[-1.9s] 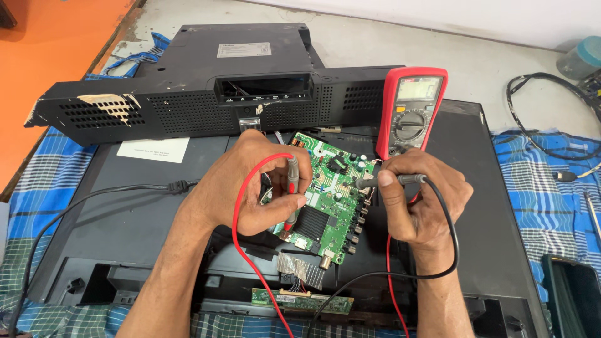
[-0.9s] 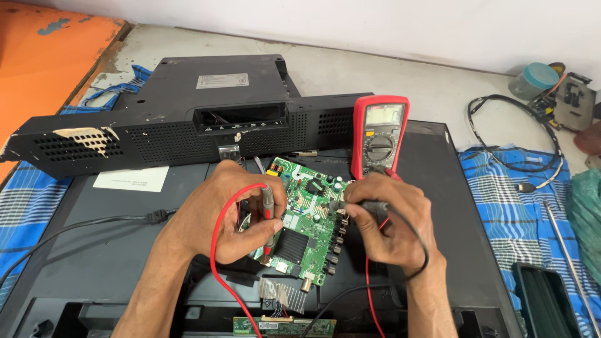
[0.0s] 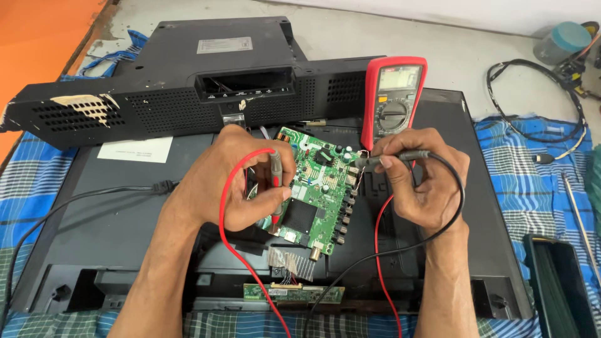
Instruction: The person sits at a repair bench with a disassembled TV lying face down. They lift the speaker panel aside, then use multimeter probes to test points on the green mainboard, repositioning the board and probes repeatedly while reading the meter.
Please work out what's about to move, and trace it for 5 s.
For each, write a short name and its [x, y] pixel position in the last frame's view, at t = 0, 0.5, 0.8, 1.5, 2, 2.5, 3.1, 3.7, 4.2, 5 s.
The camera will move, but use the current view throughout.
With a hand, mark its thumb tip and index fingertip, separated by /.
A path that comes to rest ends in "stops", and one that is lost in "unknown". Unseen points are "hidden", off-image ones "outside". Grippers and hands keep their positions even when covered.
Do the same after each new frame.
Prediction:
red multimeter probe: [277, 182] [277, 179] [278, 175] [278, 172] [278, 173] [279, 174] [262, 187] [246, 190] stops
black multimeter probe: [391, 159] [389, 154] [388, 150] [386, 148] stops
left hand: [281, 198]/[273, 190] [281, 194]/[275, 185] [282, 188]/[275, 182] [283, 188]/[273, 178] [284, 187]/[274, 177] [284, 186]/[276, 177] [269, 201]/[264, 190] [249, 203]/[255, 195] [256, 203]/[259, 194] [258, 205]/[259, 197]
right hand: [382, 154]/[392, 151] [380, 148]/[386, 144] [378, 145]/[384, 141] [374, 144]/[381, 141] [376, 142]/[382, 138] [376, 141]/[382, 137] [377, 141]/[383, 138] [376, 144]/[380, 141] [377, 140]/[381, 136] [376, 141]/[380, 136]

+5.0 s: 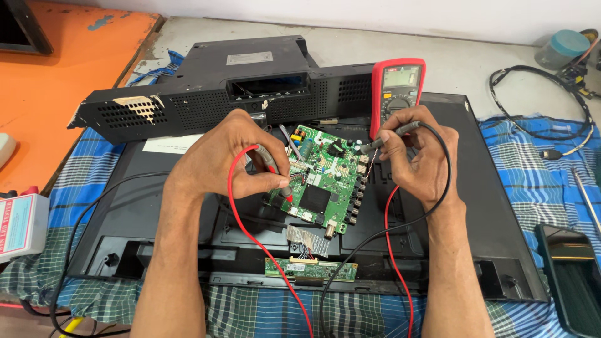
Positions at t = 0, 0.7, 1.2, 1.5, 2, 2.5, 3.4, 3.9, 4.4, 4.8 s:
red multimeter probe: [273, 171] [275, 172] [275, 172] [275, 171] [276, 172] [311, 169] [383, 138] [461, 109] [424, 108] [418, 111]
black multimeter probe: [391, 136] [390, 136] [385, 143] [382, 146] [379, 148] [370, 158] [277, 134] [272, 118] [375, 66] [376, 64]
left hand: [279, 183]/[280, 176] [278, 184]/[279, 178] [278, 183]/[280, 175] [278, 183]/[280, 178] [278, 183]/[280, 178] [312, 193]/[320, 164] [284, 141]/[287, 117] [299, 136]/[290, 124] [404, 28]/[382, 73] [397, 34]/[386, 66]
right hand: [383, 130]/[387, 127] [382, 130]/[387, 127] [378, 137]/[381, 134] [370, 143]/[378, 139] [369, 146]/[373, 142] [349, 171]/[354, 148] [402, 129]/[391, 115] [424, 102]/[440, 102] [388, 105]/[413, 109] [393, 100]/[409, 110]

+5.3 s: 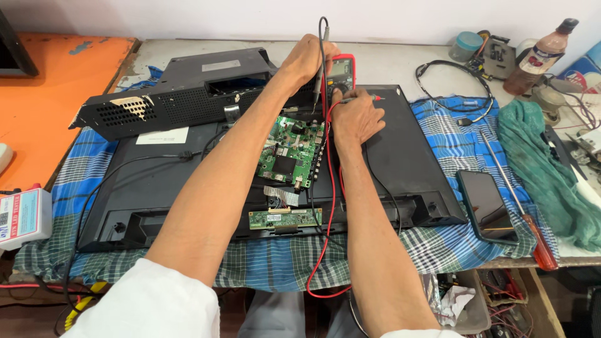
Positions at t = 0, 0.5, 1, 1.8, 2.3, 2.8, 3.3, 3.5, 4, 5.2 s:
red multimeter probe: [357, 99] [371, 97] [361, 120] [345, 132] [342, 138] [335, 142] [339, 142] [339, 142] [339, 142] [332, 137]
black multimeter probe: [320, 70] [267, 76] [232, 178] [233, 181] stops
left hand: [336, 46]/[329, 69] [278, 76]/[275, 85] [241, 172]/[246, 175] [245, 175]/[247, 178] stops
right hand: [335, 92]/[345, 101] [361, 87]/[370, 73] [353, 106]/[347, 101] [330, 129]/[326, 129] [327, 134]/[324, 135] [324, 137]/[322, 136] [327, 136]/[325, 138] [328, 137]/[326, 137] [327, 138]/[325, 138] [318, 134]/[319, 130]

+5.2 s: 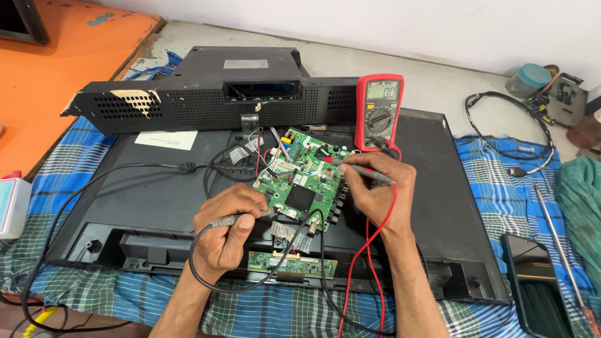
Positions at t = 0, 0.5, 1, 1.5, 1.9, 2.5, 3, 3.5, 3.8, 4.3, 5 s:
red multimeter probe: [362, 171] [366, 172] [374, 177] [383, 172] [379, 173] [383, 175] [388, 181] [387, 182] [386, 181] [388, 180] [389, 171]
black multimeter probe: [239, 218] [240, 219] [240, 221] [235, 228] [233, 235] [236, 237] [234, 236] [232, 234] [230, 235] [233, 233] [234, 231]
left hand: [253, 215]/[255, 213] [253, 215]/[255, 213] [250, 215]/[252, 216] [245, 227]/[246, 223] [241, 235]/[244, 230] [238, 238]/[242, 234] [236, 236]/[242, 235] [240, 230]/[243, 229] [240, 230]/[244, 230] [242, 230]/[247, 229] [244, 229]/[247, 229]
right hand: [345, 165]/[348, 161] [349, 168]/[349, 162] [358, 169]/[360, 169] [367, 164]/[371, 157] [362, 163]/[366, 156] [365, 165]/[369, 158] [371, 170]/[372, 165] [370, 172]/[372, 168] [370, 171]/[371, 168] [371, 169]/[373, 165] [369, 164]/[374, 152]

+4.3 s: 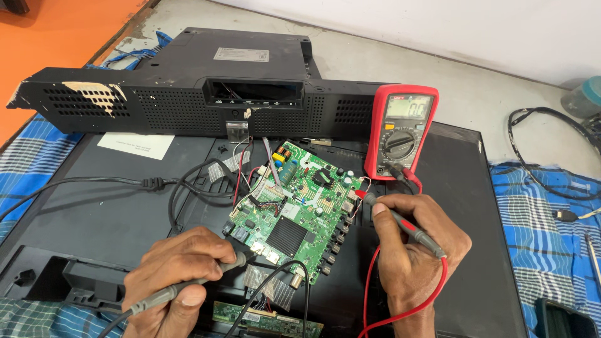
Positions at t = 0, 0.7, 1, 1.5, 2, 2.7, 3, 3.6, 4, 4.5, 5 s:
red multimeter probe: [402, 223] [404, 213] [414, 208] [411, 209] [403, 212] [388, 215] [380, 213] [376, 216] [376, 216] [384, 211] [396, 200]
right hand: [382, 204]/[384, 200] [380, 199]/[387, 186] [386, 192]/[391, 185] [390, 198]/[387, 199] [383, 205]/[379, 201] [370, 207]/[366, 201] [365, 207]/[361, 203] [362, 209]/[355, 206] [359, 209]/[355, 207] [371, 205]/[369, 201] [380, 194]/[377, 190]

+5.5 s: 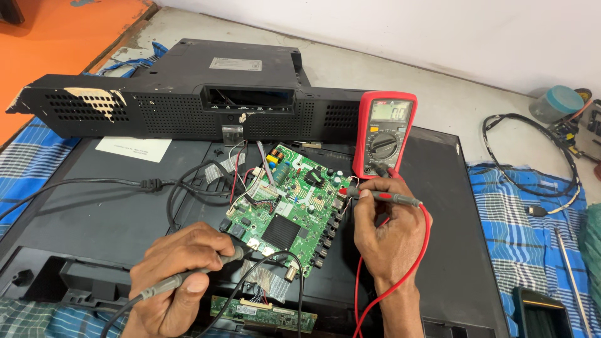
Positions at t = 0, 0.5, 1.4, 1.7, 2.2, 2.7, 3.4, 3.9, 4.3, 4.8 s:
left hand: [206, 271]/[213, 263] [207, 270]/[214, 259] [213, 269]/[218, 260] [212, 276]/[217, 263] [213, 279]/[218, 261] stops

